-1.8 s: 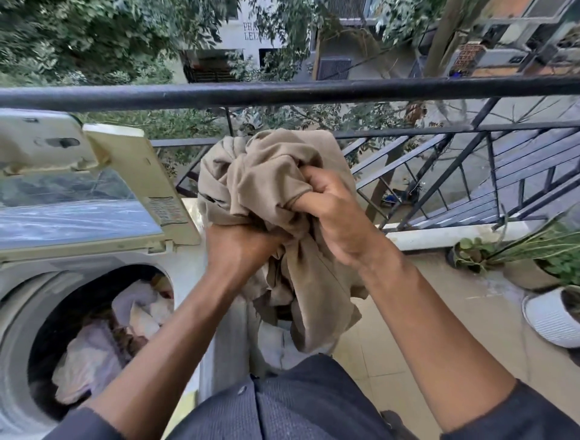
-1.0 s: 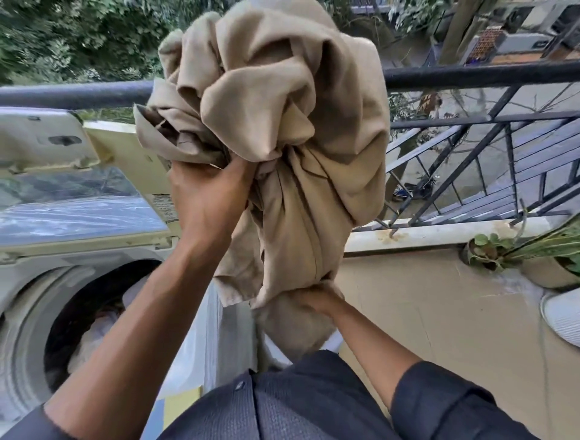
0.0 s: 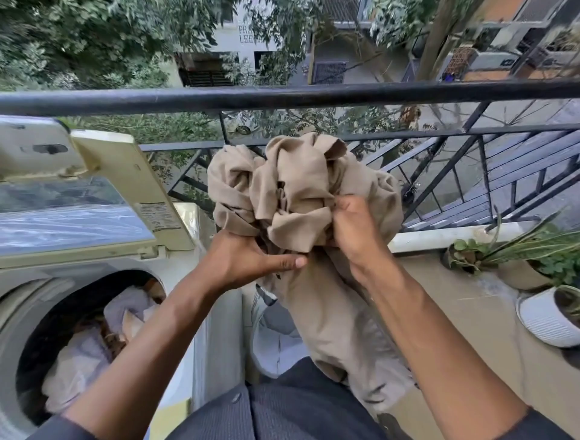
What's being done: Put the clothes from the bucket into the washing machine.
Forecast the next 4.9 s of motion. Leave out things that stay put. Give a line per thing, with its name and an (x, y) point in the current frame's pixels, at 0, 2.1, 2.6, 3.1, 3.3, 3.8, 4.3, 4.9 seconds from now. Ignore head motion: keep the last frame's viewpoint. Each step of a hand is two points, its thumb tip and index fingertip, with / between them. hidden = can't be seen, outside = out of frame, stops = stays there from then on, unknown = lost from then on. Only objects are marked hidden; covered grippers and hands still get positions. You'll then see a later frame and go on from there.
beige cloth: (304, 227) hidden hidden (53, 363) (41, 365) (55, 347) (74, 355) (78, 351)

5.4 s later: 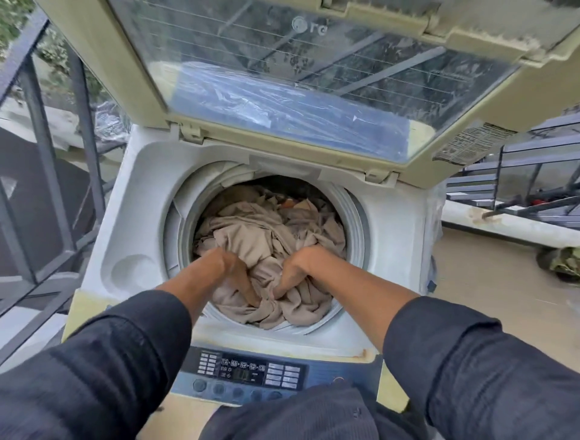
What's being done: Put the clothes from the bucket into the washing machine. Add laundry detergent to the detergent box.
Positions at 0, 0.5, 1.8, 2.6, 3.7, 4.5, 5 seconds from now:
beige cloth: (267, 254) (273, 243) (261, 291) stops
grey detergent drawer: (285, 168) (285, 168) (285, 169) (282, 183) (293, 186) stops
left hand: (261, 304)/(238, 279) (249, 241)/(245, 190) (267, 163)/(278, 171) (266, 195)/(273, 204) (536, 380)/(541, 390) outside outside
right hand: (270, 297)/(295, 281) (298, 241)/(298, 189) (308, 179)/(298, 178) (316, 202)/(304, 207) (530, 438)/(523, 430) outside outside

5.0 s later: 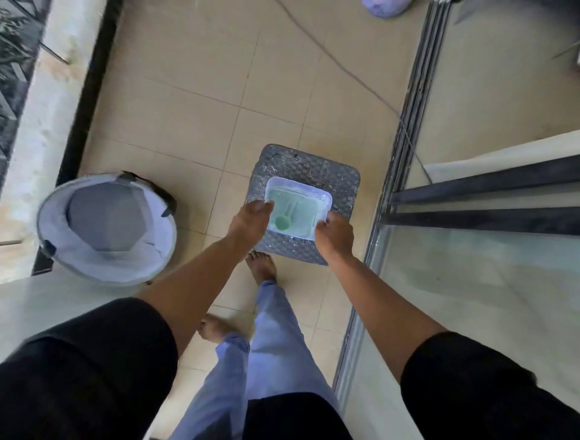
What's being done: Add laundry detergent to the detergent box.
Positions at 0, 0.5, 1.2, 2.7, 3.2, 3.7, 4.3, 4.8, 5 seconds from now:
translucent plastic detergent tub: (296, 210) (116, 203) hidden hidden hidden hidden hidden hidden hidden
small green plastic scoop: (285, 220) (166, 206) outside outside outside outside outside outside outside
left hand: (273, 200)/(273, 209) (119, 202)/(125, 196) unknown
right hand: (324, 225)/(320, 226) (227, 193)/(234, 204) unknown

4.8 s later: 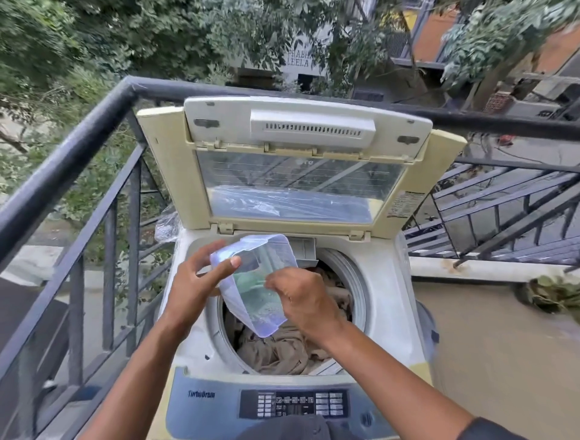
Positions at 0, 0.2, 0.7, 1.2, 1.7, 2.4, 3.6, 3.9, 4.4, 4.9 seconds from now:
translucent plastic detergent tub: (256, 281) (258, 282) (257, 280) (257, 274) (255, 270) (254, 265) (251, 280) (248, 278) (250, 278) (254, 281)
small green plastic scoop: (250, 284) (259, 282) (265, 274) (261, 287) (262, 282) (263, 276) (288, 241) (280, 243) (290, 242) (306, 243)
left hand: (236, 260)/(233, 241) (238, 258)/(235, 242) (244, 256)/(228, 237) (253, 260)/(228, 232) (253, 258)/(227, 229) (239, 260)/(217, 237) (229, 274)/(213, 276) (227, 271)/(210, 273) (228, 272)/(211, 272) (233, 274)/(214, 273)
right hand: (277, 284)/(270, 285) (291, 287)/(278, 289) (299, 296)/(288, 304) (279, 298)/(271, 307) (263, 300)/(255, 301) (280, 282)/(281, 278) (310, 252)/(311, 250) (300, 247)/(299, 244) (307, 246)/(304, 244) (322, 248)/(317, 244)

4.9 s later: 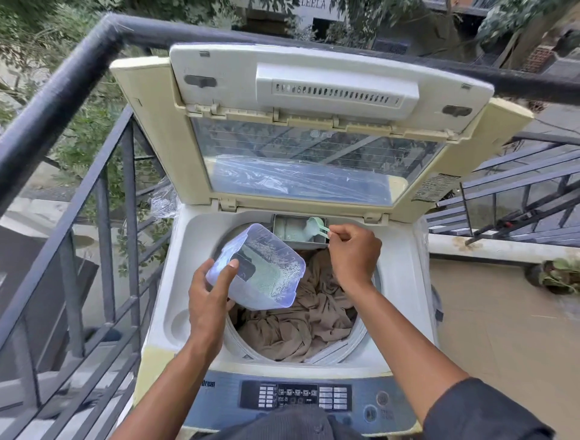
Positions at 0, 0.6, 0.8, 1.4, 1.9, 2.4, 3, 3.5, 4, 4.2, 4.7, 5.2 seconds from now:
translucent plastic detergent tub: (258, 269) (258, 269) (257, 269) (251, 283) (254, 276) (254, 261) (246, 269) (247, 271) (251, 272) (251, 272) (257, 285) (266, 282)
small green plastic scoop: (316, 227) (319, 228) (319, 225) (262, 290) (263, 294) (295, 241) (289, 230) (311, 228) (318, 229) (319, 230) (274, 292) (271, 306)
left hand: (235, 264)/(214, 256) (234, 264)/(213, 257) (232, 264)/(213, 258) (240, 281)/(217, 249) (243, 274)/(217, 248) (235, 253)/(208, 244) (224, 260)/(201, 251) (225, 263)/(202, 252) (230, 265)/(206, 253) (228, 265)/(205, 254) (223, 279)/(215, 268) (217, 290)/(229, 274)
right hand: (334, 234)/(329, 229) (342, 244)/(331, 242) (344, 243)/(334, 239) (291, 297)/(280, 294) (288, 291)/(279, 286) (324, 253)/(324, 248) (309, 230)/(304, 228) (329, 233)/(320, 227) (350, 255)/(333, 249) (353, 255)/(336, 250) (302, 285)/(297, 281) (297, 304)/(306, 286)

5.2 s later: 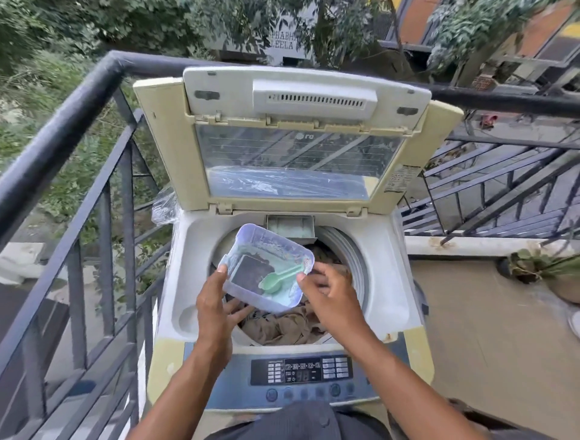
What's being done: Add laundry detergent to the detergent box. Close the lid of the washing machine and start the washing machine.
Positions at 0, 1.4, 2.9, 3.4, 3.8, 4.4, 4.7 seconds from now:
translucent plastic detergent tub: (266, 269) outside outside outside hidden hidden hidden
small green plastic scoop: (274, 281) outside outside outside hidden hidden hidden
left hand: (227, 268)/(234, 261) outside (562, 414)/(562, 404) (391, 296)/(403, 295) (283, 247)/(286, 259) (271, 238)/(277, 241) (272, 235)/(274, 241)
right hand: (297, 275)/(302, 266) outside outside (453, 309)/(435, 310) (323, 253)/(320, 257) (308, 240)/(303, 241) (310, 239)/(306, 238)

